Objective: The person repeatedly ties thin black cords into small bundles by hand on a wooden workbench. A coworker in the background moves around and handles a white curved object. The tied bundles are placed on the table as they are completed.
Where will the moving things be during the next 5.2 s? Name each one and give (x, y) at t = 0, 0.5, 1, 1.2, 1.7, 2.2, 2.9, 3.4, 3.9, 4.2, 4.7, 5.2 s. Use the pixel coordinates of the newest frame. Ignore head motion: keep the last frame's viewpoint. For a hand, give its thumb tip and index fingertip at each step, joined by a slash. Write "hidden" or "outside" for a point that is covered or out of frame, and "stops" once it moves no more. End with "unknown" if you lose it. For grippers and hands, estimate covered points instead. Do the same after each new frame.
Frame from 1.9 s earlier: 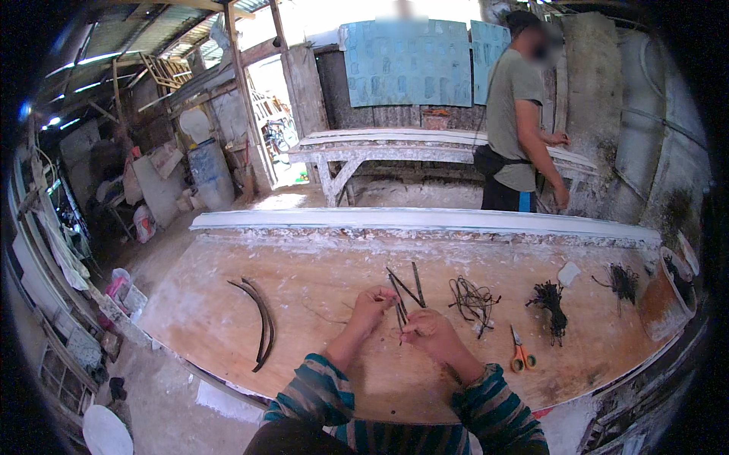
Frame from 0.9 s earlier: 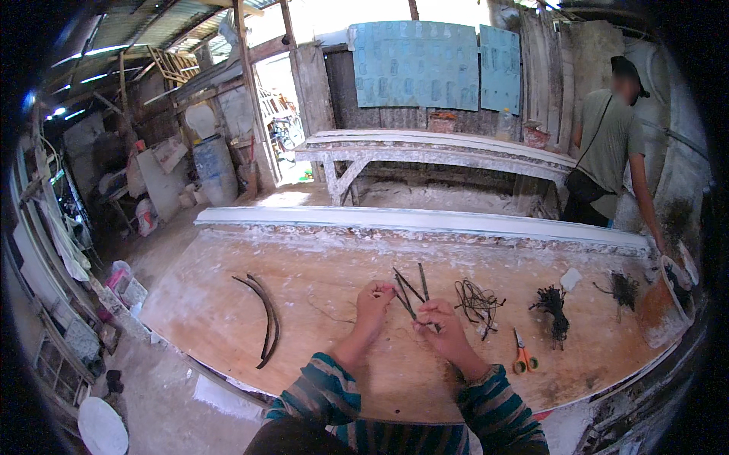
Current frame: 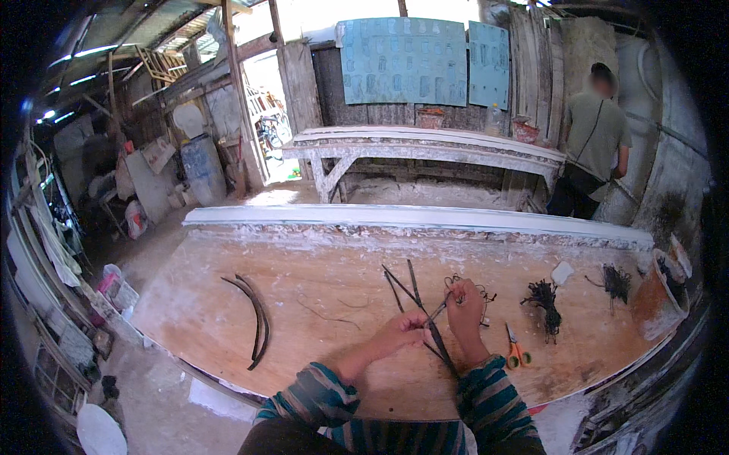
thin black cord: (437, 311) (389, 307) (404, 312) (425, 311) (422, 298) (398, 311) (437, 314) (403, 303) (404, 314) (434, 314) (438, 309) (390, 313)
left hand: (429, 330)/(426, 332) (385, 286)/(380, 288) (401, 301)/(400, 301) (418, 322)/(418, 321) (401, 299)/(397, 302) (393, 296)/(389, 296) (431, 336)/(431, 338) (388, 289)/(384, 294) (399, 303)/(400, 303) (424, 324)/(424, 326) (427, 324)/(424, 323) (386, 293)/(382, 293)
right hand: (450, 293)/(452, 289) (399, 336)/(398, 328) (409, 324)/(414, 320) (434, 301)/(440, 302) (439, 299)/(441, 294) (403, 333)/(405, 329) (440, 293)/(443, 291) (416, 319)/(418, 314) (405, 329)/(410, 327) (436, 301)/(444, 303) (445, 293)/(446, 289) (399, 336)/(397, 334)

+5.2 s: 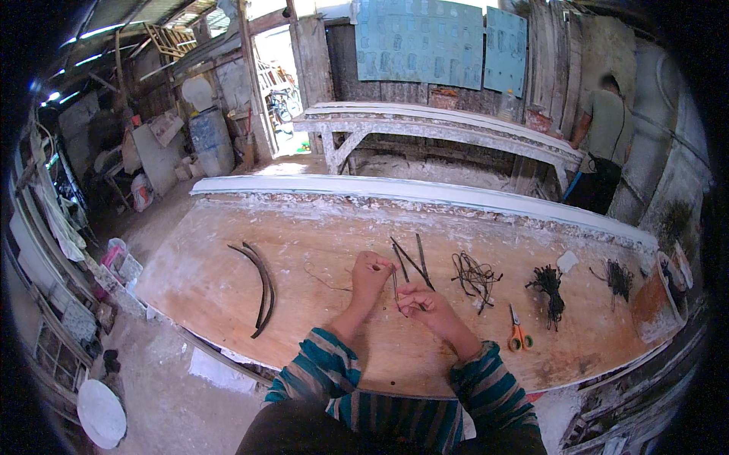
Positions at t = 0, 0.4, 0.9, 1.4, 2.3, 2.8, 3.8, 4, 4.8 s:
thin black cord: (395, 286) (420, 285) (444, 295) (438, 280) (412, 263) (417, 268) (413, 278) (404, 271) (415, 259)
left hand: (392, 265)/(389, 265) (414, 285)/(410, 282) (437, 310)/(438, 310) (421, 287)/(424, 284) (390, 260)/(387, 251) (394, 272)/(398, 259) (391, 272)/(402, 264) (375, 259)/(384, 246) (367, 262)/(374, 252)
right hand: (403, 309)/(402, 306) (428, 284)/(435, 286) (442, 275)/(444, 274) (453, 266)/(455, 266) (440, 282)/(441, 282) (446, 288)/(452, 284) (427, 287)/(426, 280) (433, 286)/(430, 283) (472, 261)/(466, 261)

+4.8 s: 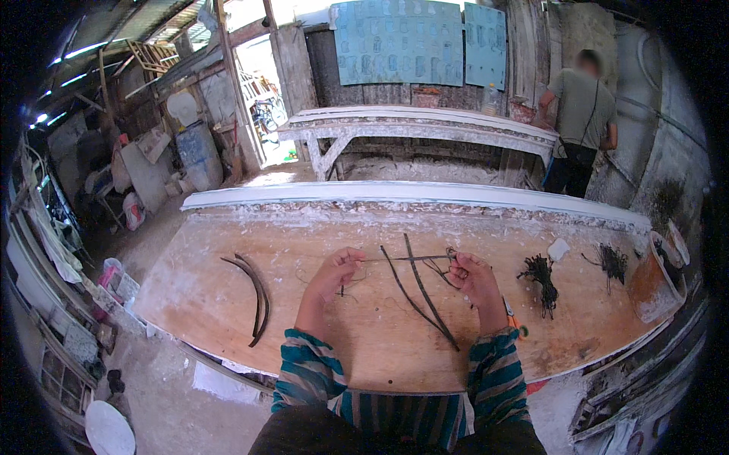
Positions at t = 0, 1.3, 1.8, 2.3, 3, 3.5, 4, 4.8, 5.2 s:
thin black cord: (404, 258) (419, 247) (406, 248) (386, 225) (381, 261) (384, 255) (435, 250) (419, 293) (420, 258)
left hand: (358, 264)/(363, 255) (366, 269)/(365, 263) (406, 284)/(409, 279) (387, 272)/(364, 249) (397, 271)/(394, 283) (362, 256)/(369, 263) (294, 246)/(296, 245) (410, 288)/(411, 257) (390, 269)/(396, 262)
right hand: (461, 256)/(455, 256) (483, 248)/(477, 247) (433, 270)/(430, 268) (427, 277)/(424, 277) (419, 287)/(416, 288) (442, 266)/(440, 268) (489, 247)/(486, 247) (434, 290)/(431, 288) (474, 260)/(468, 261)

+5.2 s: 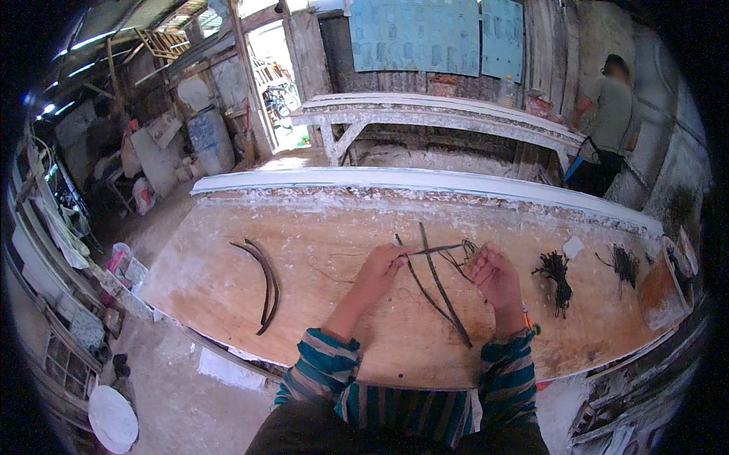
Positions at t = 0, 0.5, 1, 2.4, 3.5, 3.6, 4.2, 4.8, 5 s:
thin black cord: (436, 249) (464, 241) (450, 214) (411, 229) (396, 253) (396, 252) (403, 247) (407, 258) (418, 247)
left hand: (404, 260)/(411, 252) (393, 255)/(399, 248) (394, 260)/(393, 256) (425, 274)/(425, 276) (424, 273)/(420, 277) (425, 274)/(421, 278) (421, 271)/(418, 273) (424, 274)/(419, 273) (424, 276)/(418, 274)
right hand: (492, 254)/(485, 255) (526, 238)/(522, 233) (509, 241)/(503, 239) (429, 279)/(431, 275) (434, 275)/(432, 274) (435, 275)/(433, 274) (428, 276)/(427, 275) (434, 275)/(426, 276) (434, 272)/(429, 274)

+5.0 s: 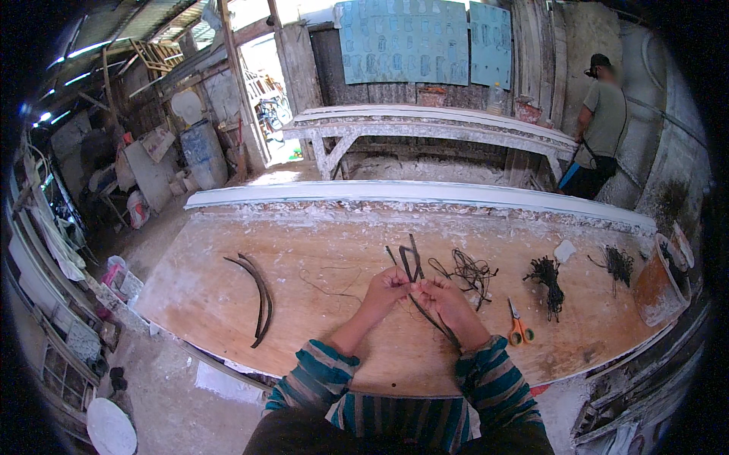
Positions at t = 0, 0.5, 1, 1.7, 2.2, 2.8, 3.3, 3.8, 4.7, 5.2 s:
thin black cord: (408, 258) (423, 248) (433, 257) (431, 263) (423, 273) (431, 268) (423, 272) (418, 285) stops

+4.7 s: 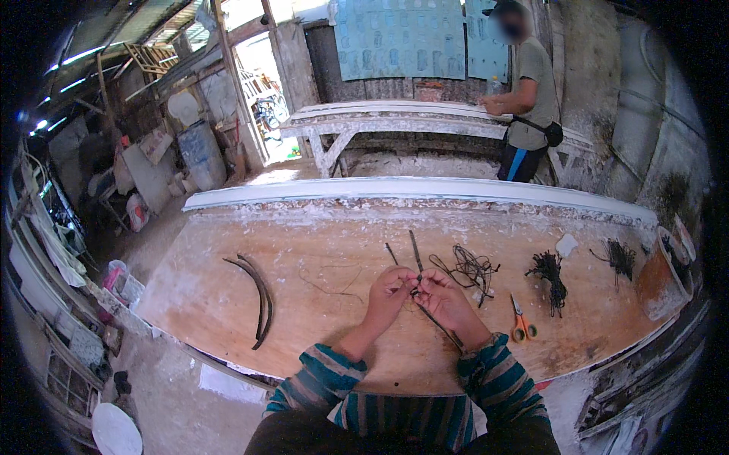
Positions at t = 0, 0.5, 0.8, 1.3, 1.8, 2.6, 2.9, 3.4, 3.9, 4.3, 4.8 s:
thin black cord: (416, 287) (418, 286) (417, 287) (419, 286) (417, 293) (427, 284) (427, 273) (416, 271) (415, 276) (417, 277) (441, 289)
left hand: (414, 282)/(415, 277) (416, 284)/(418, 279) (418, 283)/(419, 279) (418, 282)/(419, 278) (417, 283)/(419, 281) (409, 278)/(416, 271) (422, 297)/(425, 273) (400, 274)/(401, 264) (401, 270)/(401, 274) (409, 276)/(406, 279) (432, 313)/(428, 314)
right hand: (427, 281)/(423, 276) (426, 283)/(425, 278) (425, 281)/(419, 275) (427, 280)/(425, 277) (427, 282)/(424, 275) (441, 275)/(442, 268) (445, 265)/(442, 253) (442, 267)/(438, 260) (445, 269)/(438, 258) (435, 278)/(435, 271) (452, 272)/(446, 260)

